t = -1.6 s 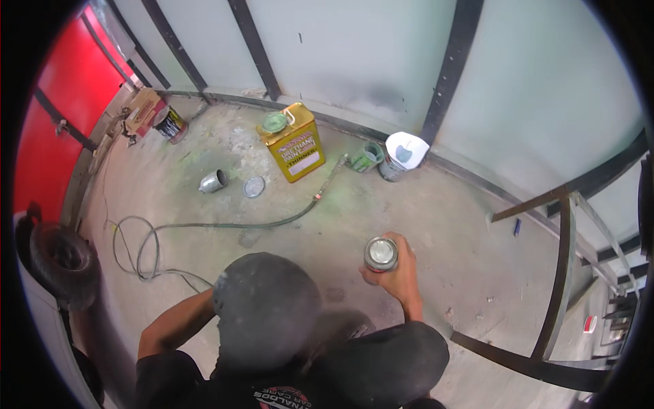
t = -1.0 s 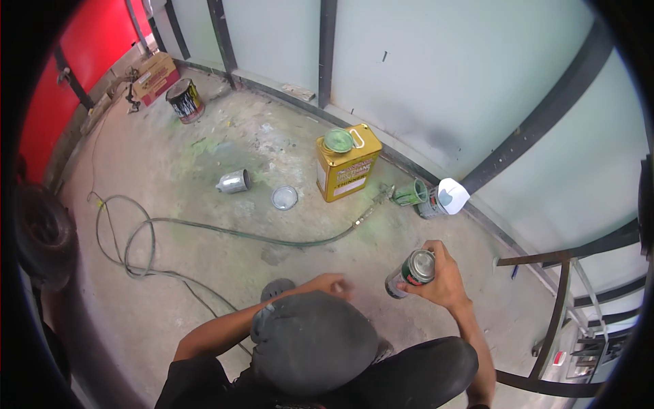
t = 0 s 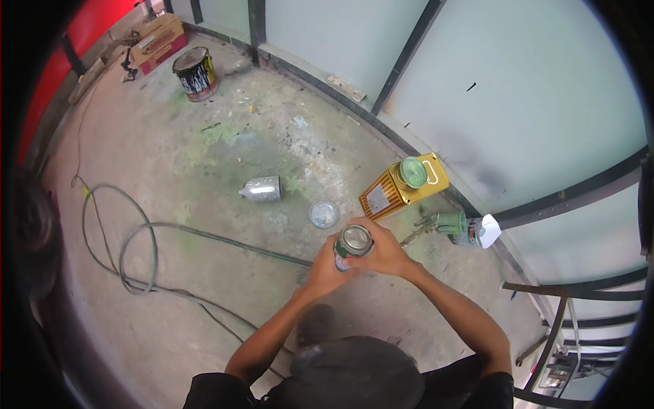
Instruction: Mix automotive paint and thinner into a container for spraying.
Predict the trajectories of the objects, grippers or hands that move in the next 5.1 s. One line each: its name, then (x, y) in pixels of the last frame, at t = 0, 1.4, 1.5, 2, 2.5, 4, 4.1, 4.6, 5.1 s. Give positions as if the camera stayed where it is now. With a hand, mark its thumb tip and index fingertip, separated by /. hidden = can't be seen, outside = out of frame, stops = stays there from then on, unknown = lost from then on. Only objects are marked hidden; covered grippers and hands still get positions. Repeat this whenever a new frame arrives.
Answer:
small metal can with green label: (353, 245) (346, 241) (342, 240) (343, 241) (348, 242) (333, 251) (333, 253) (332, 254) (327, 255)
round silver lid: (324, 214) (318, 215) (307, 205) (310, 228) (309, 210) stops
silver metal spray gun cup: (262, 189) (262, 189) (262, 189) (262, 189) (273, 190) (315, 253) (313, 255) (319, 260) (309, 267)
left hand: (359, 265)/(343, 235) (314, 224)/(316, 195) (312, 213)/(305, 191) (300, 203)/(321, 211) (295, 204)/(281, 174) (307, 271)/(319, 228) (305, 274)/(316, 229) (308, 273)/(324, 232) (306, 283)/(312, 237)
right hand: (346, 260)/(349, 223) (336, 253)/(356, 223) (331, 253)/(351, 223) (331, 251)/(349, 222) (334, 252)/(356, 223) (323, 263)/(335, 232) (323, 265)/(335, 234) (321, 265)/(333, 234) (312, 262)/(336, 237)

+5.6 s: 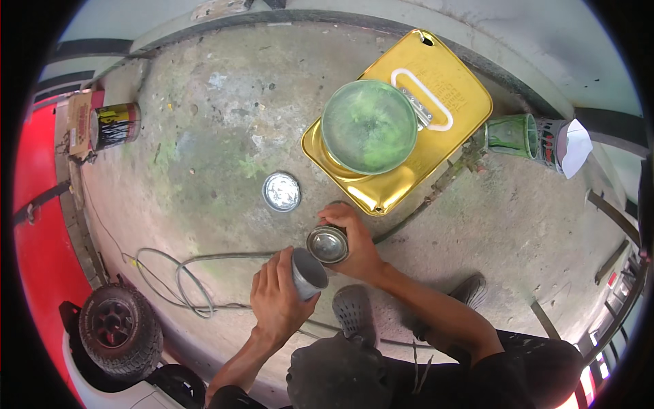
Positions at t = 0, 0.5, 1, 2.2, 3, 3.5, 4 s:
small metal can with green label: (327, 244) (326, 251) (326, 244) (326, 239) (332, 227) (327, 231) (328, 251)
silver metal spray gun cup: (308, 274) (306, 278) (292, 269) (291, 263) (272, 283) (307, 263) (311, 278)
left hand: (311, 287)/(290, 246) (311, 288)/(292, 245) (315, 277)/(287, 242) (312, 274)/(288, 237) (290, 287)/(277, 263) (321, 274)/(292, 238) (319, 293)/(299, 250)
right hand: (316, 253)/(327, 216) (315, 256)/(319, 226) (312, 246)/(320, 217) (309, 244)/(322, 216) (318, 240)/(329, 201) (319, 245)/(316, 211) (314, 257)/(318, 225)

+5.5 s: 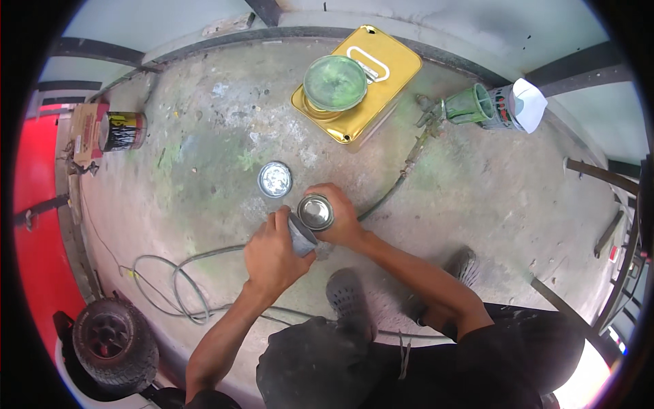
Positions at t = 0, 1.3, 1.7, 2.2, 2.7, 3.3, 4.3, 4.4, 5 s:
small metal can with green label: (315, 213) (319, 208) (316, 218) (317, 229) (316, 226) (318, 209) (321, 212) stops
silver metal spray gun cup: (300, 235) (289, 228) (302, 240) (295, 243) (288, 240) (293, 237) (297, 241) (300, 240) (308, 240)
right hand: (304, 224)/(308, 189) (307, 226)/(311, 187) (304, 231)/(307, 194) (302, 239)/(307, 202) (302, 234)/(308, 199) (302, 217)/(312, 185) (301, 222)/(318, 190) (301, 218)/(318, 186) (305, 230)/(305, 196)

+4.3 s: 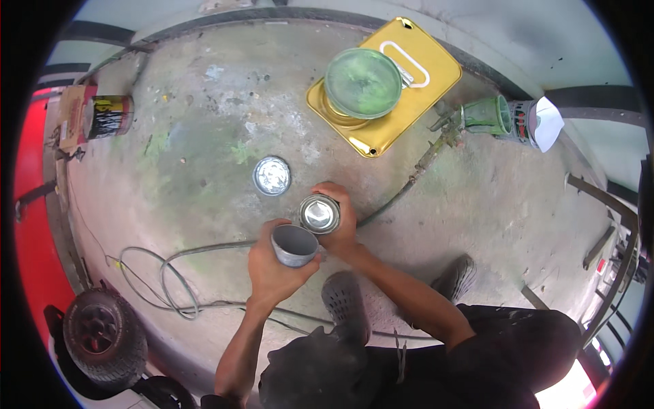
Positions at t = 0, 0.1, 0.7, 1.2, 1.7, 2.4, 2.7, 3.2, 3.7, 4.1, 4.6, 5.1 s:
small metal can with green label: (320, 214) (319, 212) (318, 218) (317, 235) (320, 232) (319, 214) (322, 214) (328, 201) (330, 197) (323, 202) (314, 212) (313, 200)
silver metal spray gun cup: (294, 246) (298, 246) (307, 246) (301, 261) (295, 261) (301, 239) (297, 240) (265, 242) (307, 239) (319, 236) (294, 242) (288, 246)
left hand: (315, 254)/(288, 223) (317, 254)/(287, 219) (317, 258)/(291, 219) (315, 273)/(291, 228) (318, 272)/(286, 232) (312, 252)/(286, 213) (317, 249)/(285, 218) (281, 237)/(259, 219) (323, 250)/(288, 220) (327, 246)/(298, 218) (317, 249)/(283, 223) (307, 234)/(293, 220)
right hand: (297, 223)/(318, 191) (297, 219)/(319, 186) (302, 233)/(304, 197) (302, 248)/(307, 210) (301, 245)/(308, 208) (301, 220)/(310, 191) (302, 223)/(311, 190) (308, 215)/(317, 178) (309, 209)/(320, 172) (306, 206)/(311, 179) (299, 213)/(307, 188) (297, 211)/(309, 176)

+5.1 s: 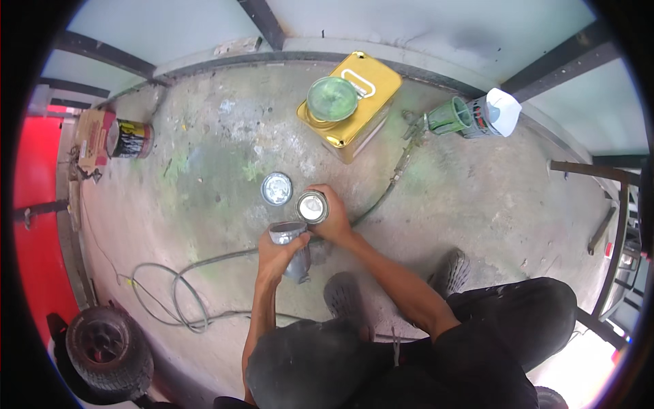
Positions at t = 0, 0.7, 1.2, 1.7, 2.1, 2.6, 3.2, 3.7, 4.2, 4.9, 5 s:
small metal can with green label: (312, 208) (313, 210) (315, 214) (324, 207) (321, 205) (314, 207) (315, 214) (313, 209) (316, 206) (325, 197) (329, 198)
silver metal spray gun cup: (291, 245) (298, 216) (285, 218) (254, 243) (252, 239) (276, 212) (291, 199) (302, 208) (298, 216) (244, 251) (242, 242)
left hand: (307, 233)/(295, 224) (315, 239)/(289, 215) (307, 236)/(292, 223) (308, 248)/(282, 223) (305, 242)/(280, 210) (291, 237)/(278, 199) (296, 242)/(285, 202) (296, 234)/(286, 199) (302, 230)/(285, 198) (302, 224)/(292, 198) (296, 218)/(279, 196)
right hand: (299, 218)/(308, 187) (301, 218)/(302, 191) (304, 224)/(307, 194) (309, 220)/(312, 188) (310, 220)/(311, 188) (310, 223)/(303, 190) (307, 231)/(304, 195) (308, 227)/(304, 190) (310, 221)/(307, 191) (317, 216)/(313, 184) (319, 217)/(318, 182)

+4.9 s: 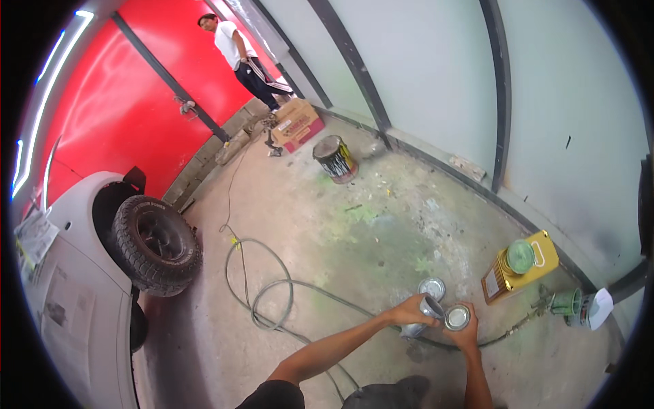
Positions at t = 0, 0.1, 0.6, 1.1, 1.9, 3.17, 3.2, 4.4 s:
small metal can with green label: (457, 318) (459, 320) (450, 314) (457, 319) (452, 314) (444, 314) (448, 314) (512, 264)
silver metal spray gun cup: (425, 312) (422, 306) (390, 265) (418, 273) (411, 276) (411, 276) (411, 276) hidden
spray gun with green cup: (558, 304) (558, 304) (558, 304) (558, 304) (558, 304) (551, 296) (553, 297) (522, 314)
left hand: (436, 324)/(437, 303) (433, 318)/(429, 296) (396, 264)/(382, 244) (415, 269)/(410, 253) (444, 328)/(458, 295) (458, 339)/(451, 302) (461, 338)/(454, 299) (506, 279)/(519, 234)
right hand: (441, 327)/(456, 303) (442, 329)/(460, 304) (438, 321)/(464, 302) (445, 328)/(451, 322) (462, 323)/(469, 321) (532, 292)/(528, 300) (534, 294)/(530, 300) (478, 326)/(498, 313)

